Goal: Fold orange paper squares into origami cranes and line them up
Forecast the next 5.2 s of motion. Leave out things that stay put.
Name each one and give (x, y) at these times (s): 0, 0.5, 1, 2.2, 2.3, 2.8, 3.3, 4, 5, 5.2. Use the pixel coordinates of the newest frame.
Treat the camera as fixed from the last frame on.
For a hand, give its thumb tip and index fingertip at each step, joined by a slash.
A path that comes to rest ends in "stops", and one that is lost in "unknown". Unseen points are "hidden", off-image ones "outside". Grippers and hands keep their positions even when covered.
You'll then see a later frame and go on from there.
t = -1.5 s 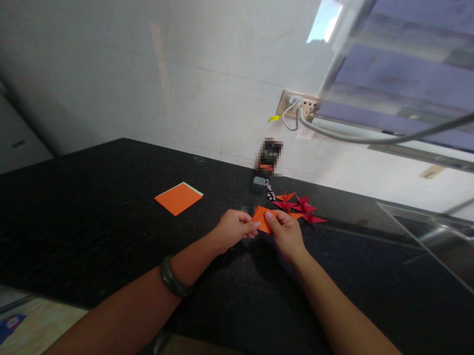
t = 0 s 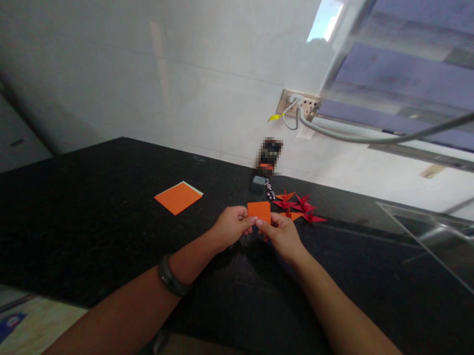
folded orange origami paper: (259, 213) (257, 209) (256, 216) (253, 215) (255, 215) (256, 219) (257, 215) (255, 220) (254, 223) (254, 223)
left hand: (258, 218)/(252, 224) (257, 216)/(251, 222) (260, 216)/(259, 218) (258, 210)/(261, 216) (257, 209)/(261, 216) (258, 213)/(258, 215) (257, 210)/(255, 211) (257, 210)/(259, 212) stops
right hand: (256, 220)/(258, 227) (263, 213)/(264, 227) (263, 214)/(261, 213) (263, 219)/(258, 214) (260, 219)/(260, 215) (267, 216)/(263, 218) (265, 215)/(267, 217) (264, 222)/(254, 214) (262, 215)/(263, 214) (255, 221)/(260, 229)

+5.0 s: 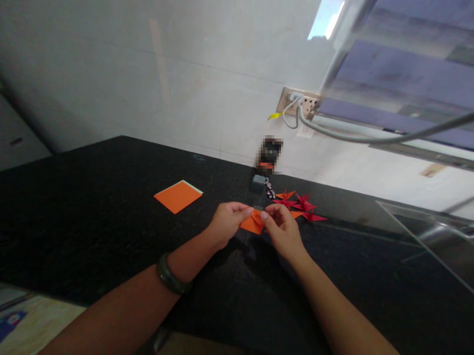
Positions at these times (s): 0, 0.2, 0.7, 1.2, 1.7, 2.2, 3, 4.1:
folded orange origami paper: (253, 222) (254, 222) (253, 221) (256, 224) (260, 227) (254, 211) (259, 211) (259, 219)
left hand: (257, 210)/(255, 213) (258, 212)/(257, 213) (254, 204)/(253, 213) (256, 206)/(255, 218) (264, 226)/(260, 229) (251, 211)/(256, 214) (257, 213)/(259, 217) (256, 220)/(257, 227)
right hand: (262, 214)/(263, 213) (255, 220)/(259, 227) (257, 221)/(261, 229) (259, 220)/(262, 226) (262, 217)/(259, 210) (263, 225)/(255, 215) (266, 215)/(262, 216) (258, 219)/(260, 224)

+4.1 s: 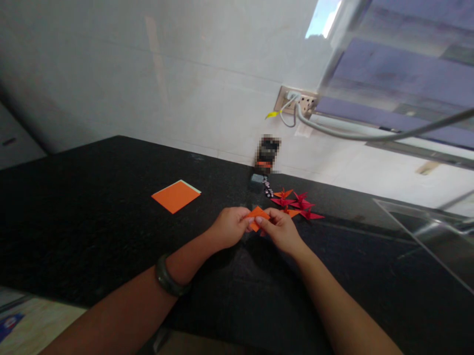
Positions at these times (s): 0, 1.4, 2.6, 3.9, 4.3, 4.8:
left hand: (254, 219)/(256, 226) (253, 210)/(256, 212) (256, 210)/(256, 212) (257, 212)/(258, 215) (253, 205)/(255, 208) (255, 208)/(258, 213)
right hand: (256, 218)/(258, 223) (262, 221)/(255, 213) (263, 215)/(260, 218) (252, 221)/(250, 221) (256, 217)/(257, 217) (262, 220)/(254, 209)

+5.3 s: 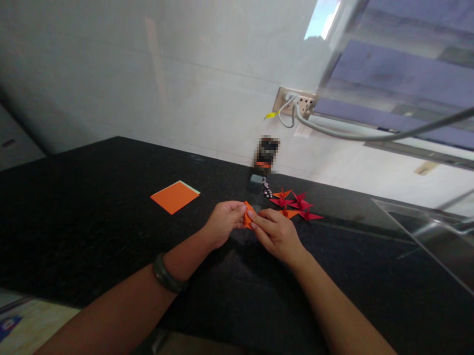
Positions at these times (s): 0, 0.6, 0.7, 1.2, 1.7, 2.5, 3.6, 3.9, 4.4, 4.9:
folded orange origami paper: (248, 215) (250, 221) (253, 220) (251, 224) (256, 216) (255, 213) (254, 223) stops
left hand: (251, 207)/(254, 213) (255, 211)/(254, 215) (255, 213)/(254, 216) (254, 205)/(253, 220) (254, 214)/(248, 220) (259, 221)/(255, 230) (253, 218)/(251, 214) (254, 219)/(253, 218) stops
right hand: (255, 226)/(247, 213) (252, 217)/(253, 224) (246, 223)/(250, 231) (246, 225)/(249, 237) (256, 213)/(257, 221) (257, 214)/(257, 211) (255, 220)/(256, 216) (258, 220)/(258, 219) (259, 216)/(258, 214) (255, 216)/(255, 218)

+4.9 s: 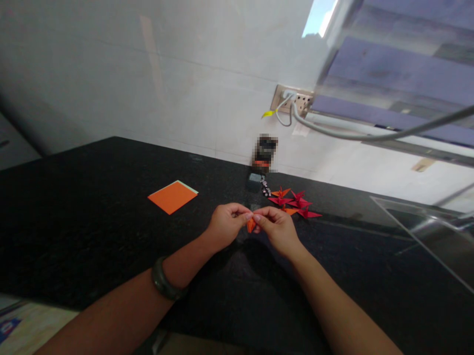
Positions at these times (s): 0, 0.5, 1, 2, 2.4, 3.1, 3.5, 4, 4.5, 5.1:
folded orange origami paper: (252, 224) (251, 224) (249, 226) (254, 214) (253, 211) (245, 217) (252, 211) (253, 209) stops
left hand: (252, 215)/(251, 217) (252, 215)/(250, 219) (251, 215)/(248, 220) (258, 220)/(256, 227) (253, 215)/(253, 216) (246, 200)/(246, 212) (260, 227)/(259, 205) (258, 219)/(258, 207) (246, 201)/(250, 207) (249, 205)/(257, 207)
right hand: (253, 216)/(253, 217) (256, 211)/(254, 223) (252, 217)/(256, 225) (257, 211)/(260, 220) (255, 213)/(258, 207) (248, 222)/(254, 215) (256, 211)/(261, 213) (259, 210)/(262, 215) (261, 208)/(259, 215) (264, 212)/(263, 207)

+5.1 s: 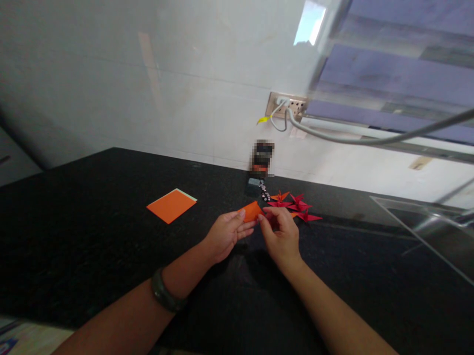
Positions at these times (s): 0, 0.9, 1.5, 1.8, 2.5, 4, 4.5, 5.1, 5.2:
folded orange origami paper: (252, 212) (253, 212) (253, 212) (253, 217) (252, 215) (249, 228) (251, 227) stops
left hand: (247, 211)/(256, 212) (255, 221)/(260, 217) (253, 220)/(258, 215) (258, 223)/(260, 215) (252, 220)/(256, 214) (252, 231)/(255, 219) (251, 226)/(255, 220) (251, 230)/(259, 220) (250, 226)/(258, 218)
right hand: (263, 217)/(262, 212) (260, 220)/(258, 209) (260, 220)/(257, 210) (263, 215)/(262, 216) (257, 223)/(253, 215) (258, 220)/(254, 223) stops

